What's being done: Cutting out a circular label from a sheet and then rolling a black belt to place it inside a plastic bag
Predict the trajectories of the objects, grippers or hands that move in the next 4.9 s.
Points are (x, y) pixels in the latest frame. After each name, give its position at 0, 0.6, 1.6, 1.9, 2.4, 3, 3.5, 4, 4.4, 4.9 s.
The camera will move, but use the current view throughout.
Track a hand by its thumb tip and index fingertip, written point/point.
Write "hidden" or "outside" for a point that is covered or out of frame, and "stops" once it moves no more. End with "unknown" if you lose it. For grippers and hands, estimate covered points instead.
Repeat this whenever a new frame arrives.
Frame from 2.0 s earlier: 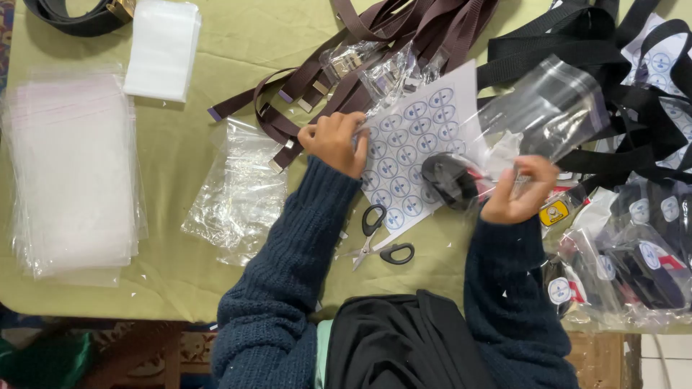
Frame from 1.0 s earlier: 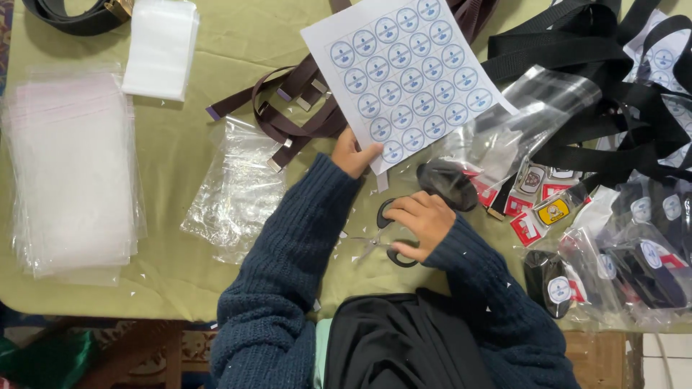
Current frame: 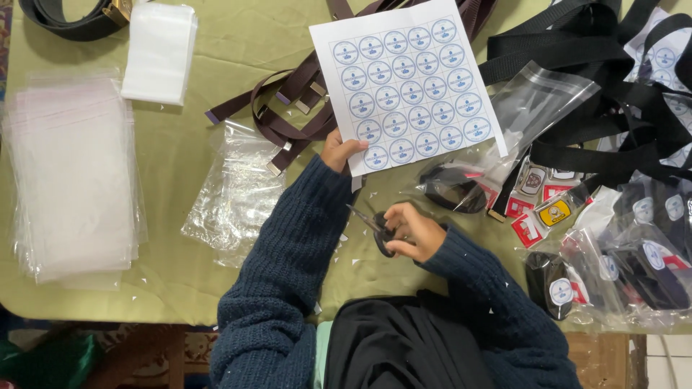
sheet of round blue labels: (404, 91) (414, 106) (420, 114) stops
black-handled scissors: (377, 228) (397, 210) (397, 211) (397, 211) (396, 207) stops
left hand: (372, 140)/(368, 127) (373, 153)/(370, 140) (383, 163)/(377, 141) (383, 166)/(379, 144) (383, 165)/(381, 146) (382, 164)/(379, 143) (382, 162)/(378, 141) (381, 161)/(376, 140) (382, 160)/(376, 139) (381, 149)/(377, 140)
right hand: (387, 245)/(387, 215) (392, 220)/(383, 219) (395, 222)/(382, 219) (395, 219)/(381, 215) (395, 217)/(382, 212) (393, 215)/(383, 212) stops

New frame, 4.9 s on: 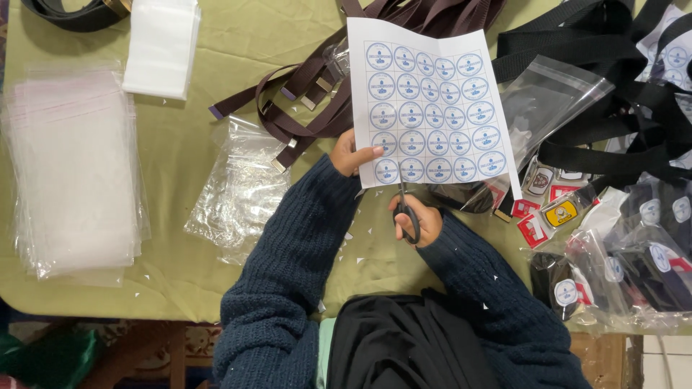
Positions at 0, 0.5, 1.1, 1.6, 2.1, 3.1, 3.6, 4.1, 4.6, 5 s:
sheet of round blue labels: (431, 108) (429, 114) (429, 113) (460, 100) (461, 94) (455, 99) stops
black-handled scissors: (403, 201) (404, 202) (404, 200) (423, 190) (411, 198) (407, 202) stops
left hand: (390, 147)/(386, 137) (396, 159)/(393, 141) (395, 157)/(391, 143) (395, 162)/(391, 166) (396, 155)/(393, 164) (399, 165)/(394, 173) stops
right hand: (396, 214)/(389, 209) (399, 213)/(390, 208) (397, 212)/(390, 209) (415, 196)/(405, 194) (407, 209)/(396, 205) (403, 215)/(393, 209) (403, 213)/(393, 208) stops

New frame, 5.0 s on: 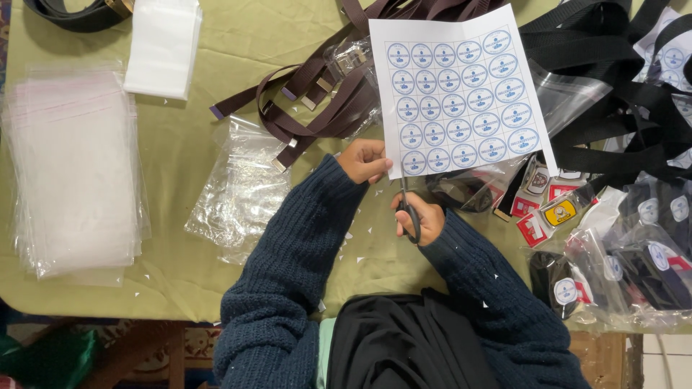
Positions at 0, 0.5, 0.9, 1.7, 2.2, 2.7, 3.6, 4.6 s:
sheet of round blue labels: (452, 98) (450, 96) (447, 96) (452, 108) (454, 107) (450, 107) (334, 62) (368, 98)
left hand: (394, 164)/(390, 171) (394, 163)/(390, 169) (394, 156)/(389, 169) (399, 170)/(391, 182) (400, 169)/(392, 181) (398, 168)/(391, 180) (359, 118)/(335, 104) (424, 154)/(395, 132)

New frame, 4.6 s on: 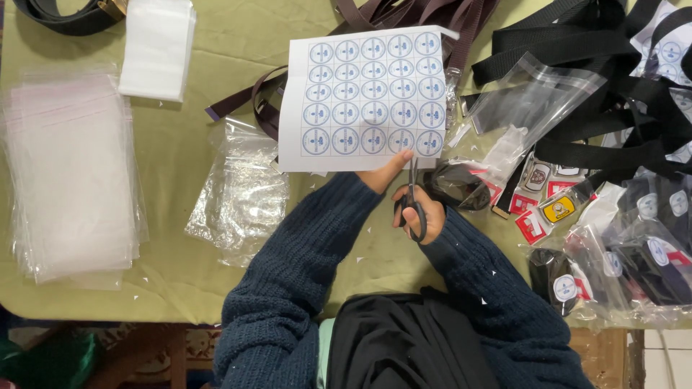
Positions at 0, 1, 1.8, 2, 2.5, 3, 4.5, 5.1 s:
sheet of round blue labels: (363, 97) (363, 104) (362, 103) (370, 103) (371, 103) (371, 103) (380, 103) (377, 103)
black-handled scissors: (411, 196) (413, 191) (413, 190) (416, 189) (417, 188) (417, 188) (422, 184) (422, 182)
left hand: (420, 153)/(391, 131) (417, 159)/(398, 148) (415, 154)/(397, 138) (422, 162)/(405, 156) (422, 163)/(405, 160) (424, 153)/(406, 154) (411, 147)/(398, 162) (423, 150)/(410, 169)
right hand: (407, 208)/(396, 198) (405, 200)/(395, 194) (404, 199)/(396, 195) (409, 195)/(398, 193) (411, 195)/(402, 193) (411, 194)/(401, 192) (419, 189)/(405, 187) (420, 186)/(408, 187)

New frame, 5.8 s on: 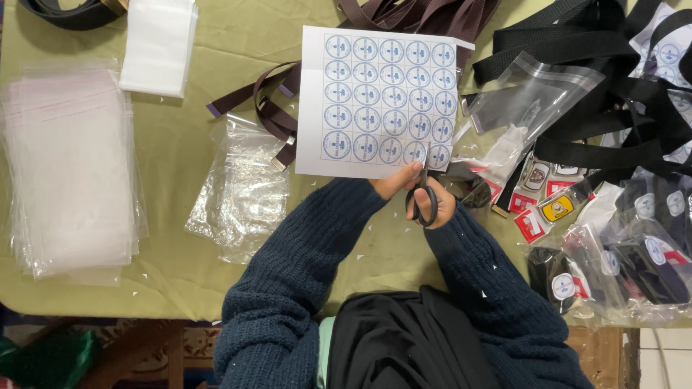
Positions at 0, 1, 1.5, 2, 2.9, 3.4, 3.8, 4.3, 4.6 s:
sheet of round blue labels: (378, 100) (370, 86) (245, 78) (166, 134) (259, 69) (266, 82) stops
black-handled scissors: (423, 182) (403, 193) (403, 194) (402, 194) (402, 192) (407, 197) (414, 194) stops
single cut-out round label: hidden (403, 144) (303, 108) (308, 107) (317, 105) (390, 142) (401, 158) (405, 168) (406, 168)
left hand: (426, 161)/(409, 145) (408, 140)/(379, 112) (301, 93)/(252, 96) (245, 71)/(222, 85) (294, 93)/(332, 124) (390, 156)/(387, 117) (410, 152)/(404, 152) (413, 159)/(410, 164) (414, 159)/(412, 169)
right hand: (420, 185)/(409, 188) (394, 204)/(390, 196) (392, 205)/(389, 197) (392, 205)/(389, 196) (391, 203)/(388, 194) (400, 206)/(389, 193) (410, 205)/(394, 189) (411, 203)/(395, 192) (412, 205)/(396, 196)

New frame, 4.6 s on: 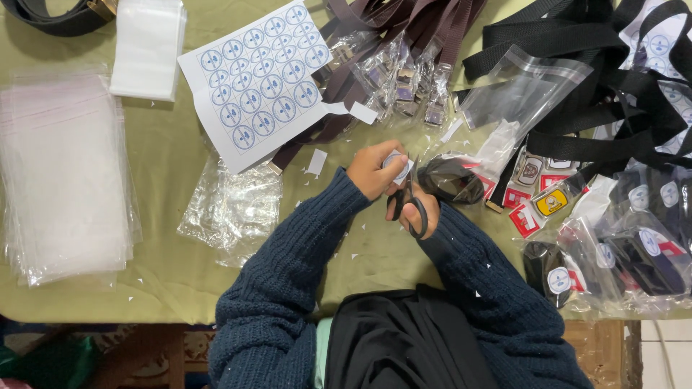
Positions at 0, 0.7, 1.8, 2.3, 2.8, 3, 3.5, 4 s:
single cut-out round label: (398, 166) (397, 166) (390, 165) (384, 160) (385, 157) (386, 154) (391, 158) (397, 165)
left hand: (406, 157)/(405, 167) (408, 159)/(404, 166) (390, 153)/(384, 155) (387, 147)/(382, 148) (388, 145)/(384, 141) (391, 171)/(383, 128) (389, 148)/(385, 150) (395, 157)/(390, 158)

